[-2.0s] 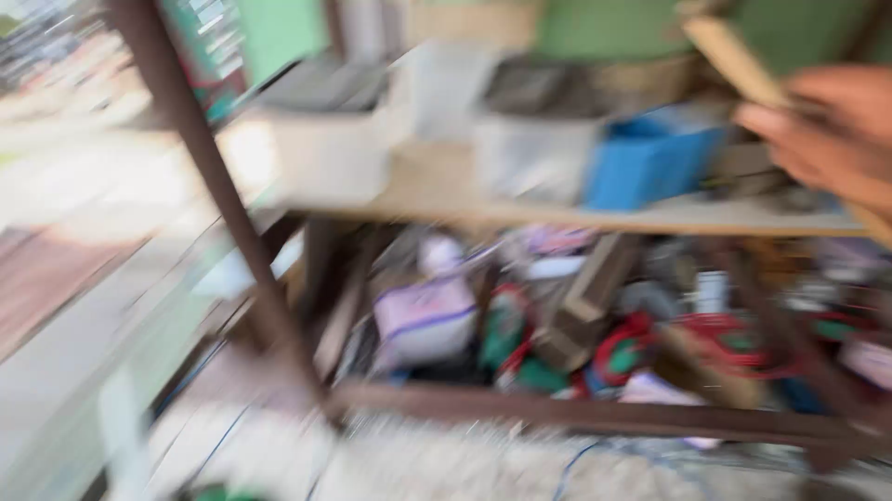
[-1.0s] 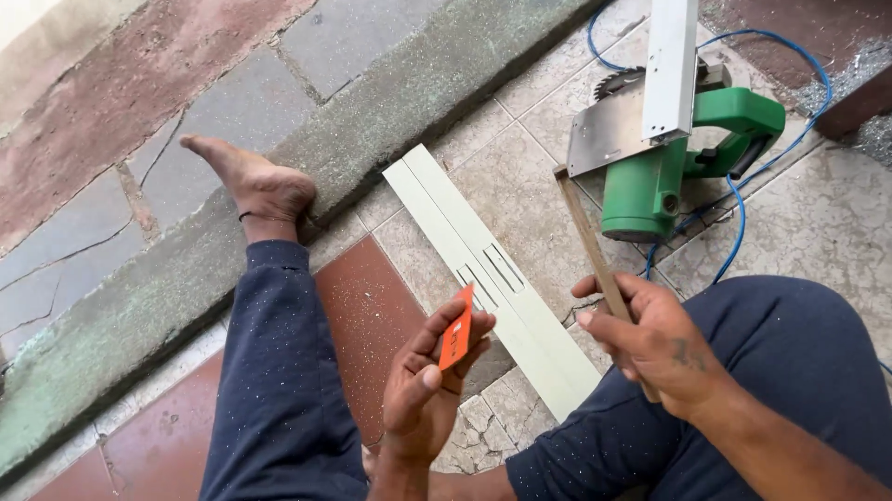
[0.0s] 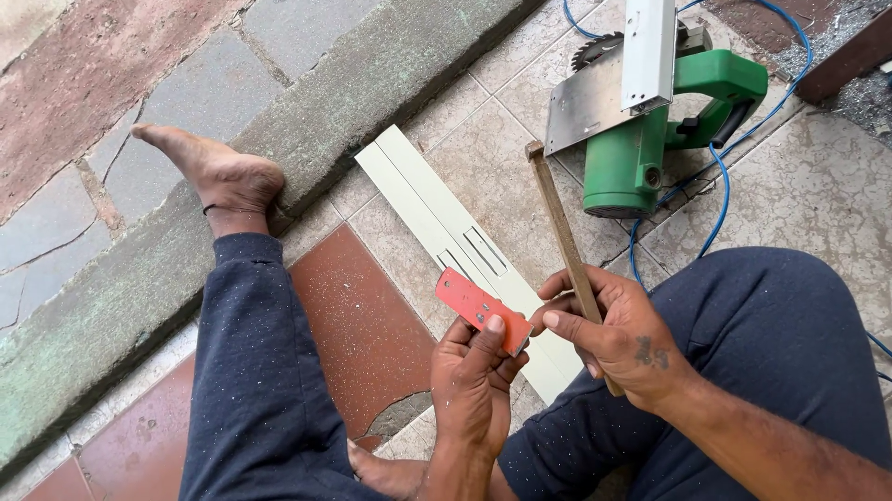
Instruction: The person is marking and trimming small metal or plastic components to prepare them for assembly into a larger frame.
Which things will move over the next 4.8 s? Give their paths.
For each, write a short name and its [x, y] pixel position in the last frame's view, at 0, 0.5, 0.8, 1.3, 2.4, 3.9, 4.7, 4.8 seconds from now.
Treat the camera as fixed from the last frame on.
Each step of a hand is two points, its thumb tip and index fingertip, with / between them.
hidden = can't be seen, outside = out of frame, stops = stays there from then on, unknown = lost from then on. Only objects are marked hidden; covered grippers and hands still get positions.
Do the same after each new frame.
wooden-handled hammer: [570, 253] [573, 251] [573, 250] [622, 232] [631, 229] [583, 280] [579, 272] [610, 253]
orange flat blade: [482, 310] [478, 308] [480, 311] [473, 249] [484, 247] [500, 250] stops
left hand: [493, 319]/[499, 311] [496, 317]/[498, 307] [486, 319]/[499, 312] [483, 265]/[473, 257] [491, 262]/[485, 249] [492, 267]/[495, 251] [491, 267]/[495, 257] [491, 267]/[493, 262]
right hand: [546, 319]/[545, 299] [546, 315]/[545, 296] [542, 320]/[545, 294] [591, 276]/[586, 257] [602, 269]/[592, 256] [614, 342]/[614, 287] [616, 344]/[619, 290] [635, 340]/[646, 285]

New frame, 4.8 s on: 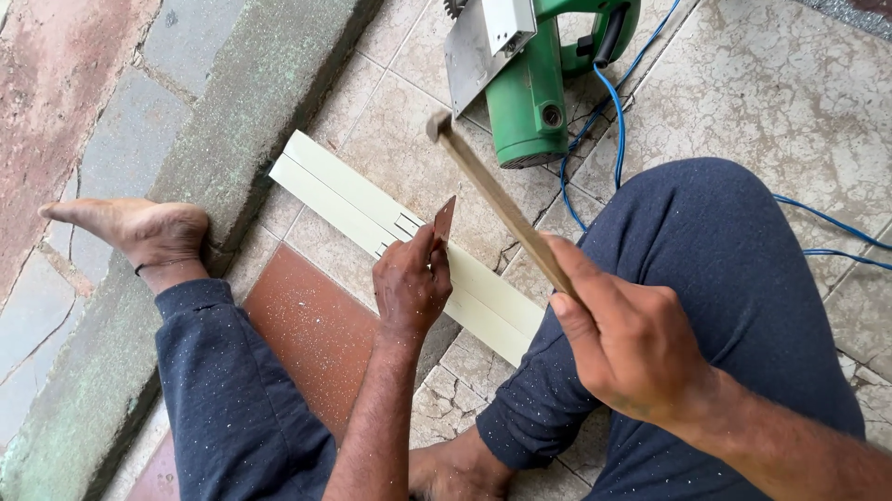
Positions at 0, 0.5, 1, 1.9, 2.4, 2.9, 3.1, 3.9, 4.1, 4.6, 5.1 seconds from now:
wooden-handled hammer: [510, 216] [548, 210] [577, 190] [516, 251] [558, 177] [541, 196] [508, 218] [509, 221] [505, 228] [478, 279] [534, 217]
orange flat blade: [442, 227] [439, 228] [439, 227] [436, 233] [438, 232] [371, 231] [366, 258] [402, 264] [397, 263] [412, 265] [411, 264]
left hand: [435, 248]/[435, 243] [432, 249]/[432, 244] [430, 250]/[433, 245] [429, 253]/[431, 249] [430, 252]/[429, 248] [400, 241]/[398, 235] [378, 262]/[377, 254] [408, 277]/[405, 274] [407, 276]/[404, 272] [411, 281]/[412, 271] [410, 282]/[411, 277]
right hand: [558, 301]/[554, 240] [569, 315]/[562, 259] [590, 289]/[593, 232] [553, 296]/[556, 256] [569, 279]/[560, 236] [567, 274]/[562, 237] [553, 285]/[549, 243] [553, 293]/[548, 250] [551, 298]/[546, 252] [528, 326]/[521, 286] [564, 309]/[555, 262]

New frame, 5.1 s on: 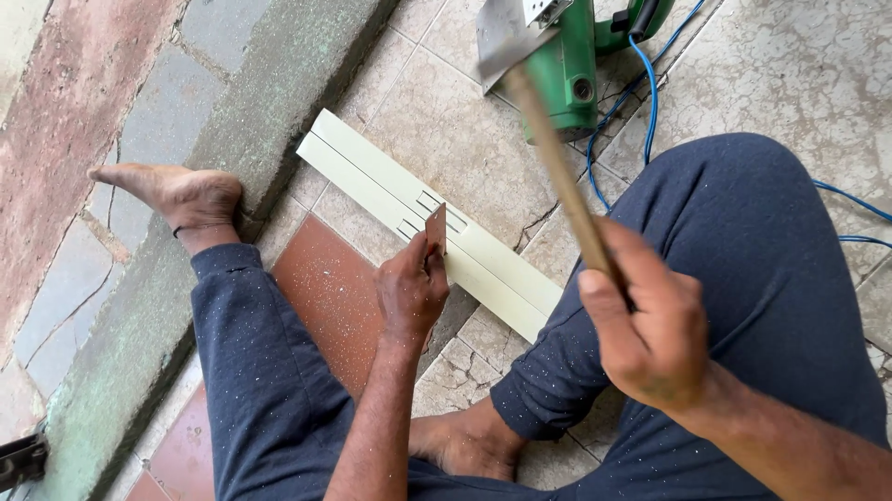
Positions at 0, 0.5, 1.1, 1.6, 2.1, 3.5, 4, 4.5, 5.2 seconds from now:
wooden-handled hammer: [563, 181] [608, 161] [543, 180] [526, 202] [511, 240] outside hidden hidden hidden
orange flat blade: [435, 232] [436, 229] [440, 232] [439, 235] [441, 234] hidden hidden [584, 328] [414, 219]
cream slotted frame profile: [408, 230] [408, 230] [408, 230] [408, 230] [408, 230] [408, 230] [408, 230] [408, 230] [400, 260]
cream slotted frame profile: [454, 225] [454, 225] [454, 225] [454, 225] [454, 225] [454, 225] [454, 225] [454, 225] [428, 228]
right hand: [587, 272]/[581, 228] [588, 276]/[584, 224] [570, 263]/[560, 224] [553, 273]/[544, 244] [550, 276]/[541, 247] outside unknown

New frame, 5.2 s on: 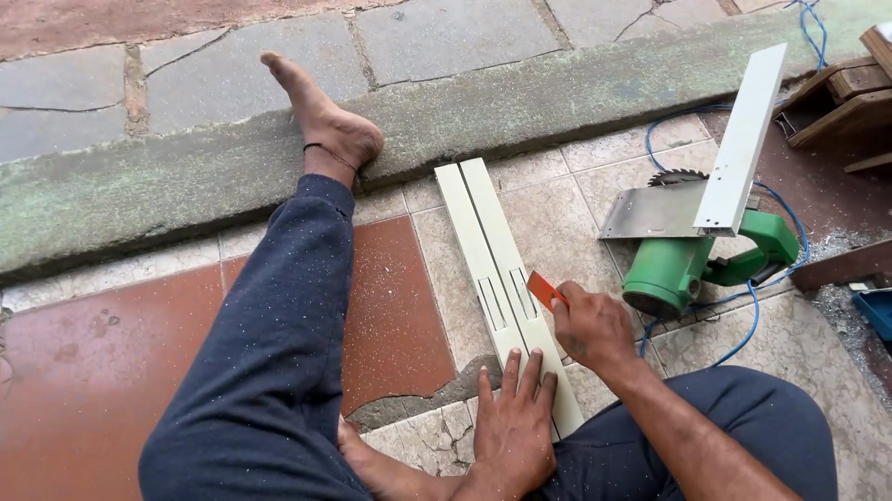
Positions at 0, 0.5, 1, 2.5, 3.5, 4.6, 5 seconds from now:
orange flat blade: [549, 294] [550, 305] [568, 281] [579, 298] [579, 298] [558, 290] [521, 306]
cream slotted frame profile: [525, 305] [524, 307] [525, 309] [516, 281] [525, 307] [533, 302] [523, 283]
small cream cut-out strip: [521, 294] [521, 294] [521, 294] [517, 285] [608, 375] hidden hidden
left hand: [543, 432]/[547, 376] [544, 434]/[547, 376] [550, 423]/[547, 366] [551, 406]/[551, 361] [556, 424]/[547, 360] [536, 372]/[484, 317] [535, 371]/[484, 318]
right hand: [561, 302]/[566, 301] [563, 299]/[559, 299] [578, 278]/[571, 282] [516, 265]/[512, 276] [622, 383]/[626, 369] [555, 290]/[562, 286] [528, 318]/[531, 301]

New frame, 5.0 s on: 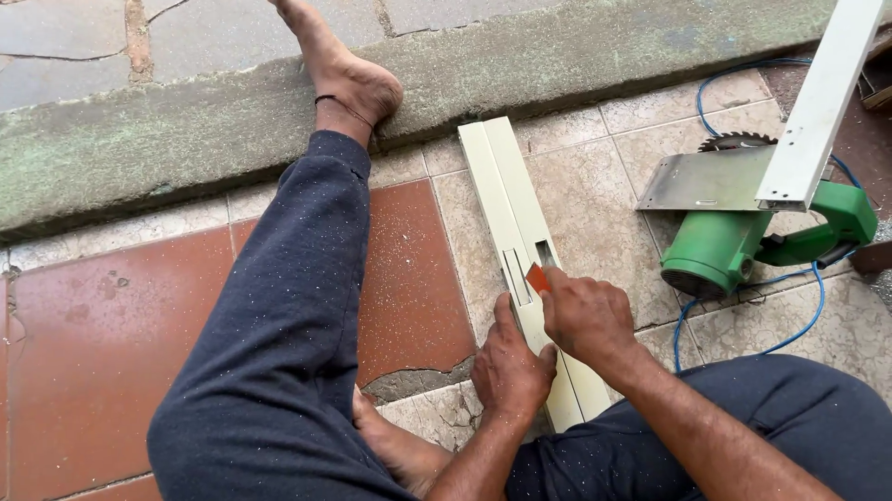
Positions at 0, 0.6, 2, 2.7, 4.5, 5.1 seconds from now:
orange flat blade: [539, 281] [555, 281] [554, 277] [602, 268] stops
cream slotted frame profile: [520, 288] [519, 285] [517, 287] [501, 284] [512, 277] [531, 280]
cream slotted frame profile: [548, 260] [558, 279] stops
small cream cut-out strip: [516, 277] [516, 277] [514, 248] [510, 250] [518, 264] [595, 208]
left hand: [552, 351]/[499, 293] [551, 350]/[499, 292] [549, 348]/[497, 290] [553, 361]/[542, 313] [555, 345]/[543, 301] [549, 335]/[534, 305]
right hand: [546, 294]/[550, 276] [560, 285]/[563, 272] [550, 260]/[540, 247] [514, 242]/[511, 247] [508, 228]/[505, 237] [593, 212]/[583, 221]

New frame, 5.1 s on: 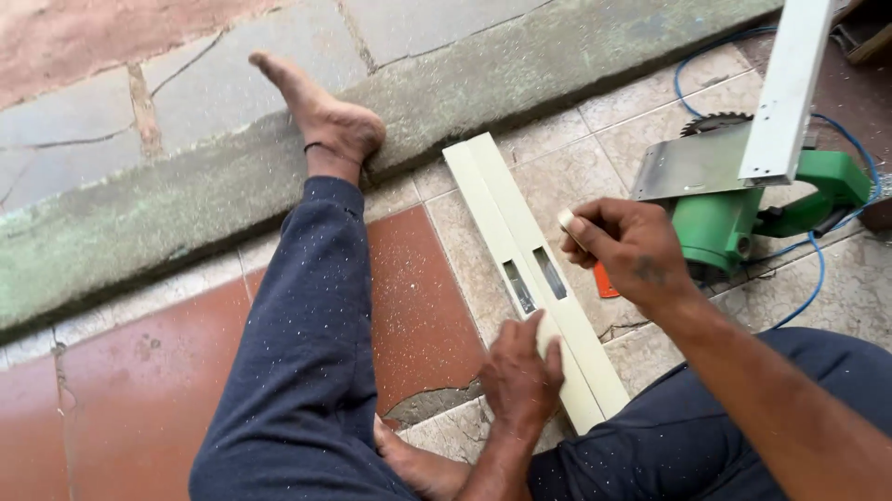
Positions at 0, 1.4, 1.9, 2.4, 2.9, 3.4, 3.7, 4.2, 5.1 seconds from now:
cream slotted frame profile: [523, 296] [555, 296] [559, 300] [553, 294] [548, 297] [544, 294] [540, 295] [534, 300] [520, 294]
small cream cut-out strip: [569, 223] [652, 204] [630, 212] [606, 226] [599, 229] [591, 234] [589, 235] [595, 237] [532, 299]
left hand: [557, 344]/[538, 315] [497, 262]/[498, 263] [502, 262]/[499, 264] [432, 239]/[434, 212] [501, 268]/[499, 276] [502, 277]/[504, 275] [495, 275]/[509, 290] [496, 266]/[503, 278] [500, 324]/[496, 310]
right hand: [574, 222]/[567, 231] [660, 201]/[646, 212] [635, 211]/[625, 222] [614, 224]/[606, 236] [611, 232]/[602, 234] [601, 236]/[594, 238] [598, 238]/[592, 238] [603, 239]/[596, 243] [546, 300]/[535, 296]

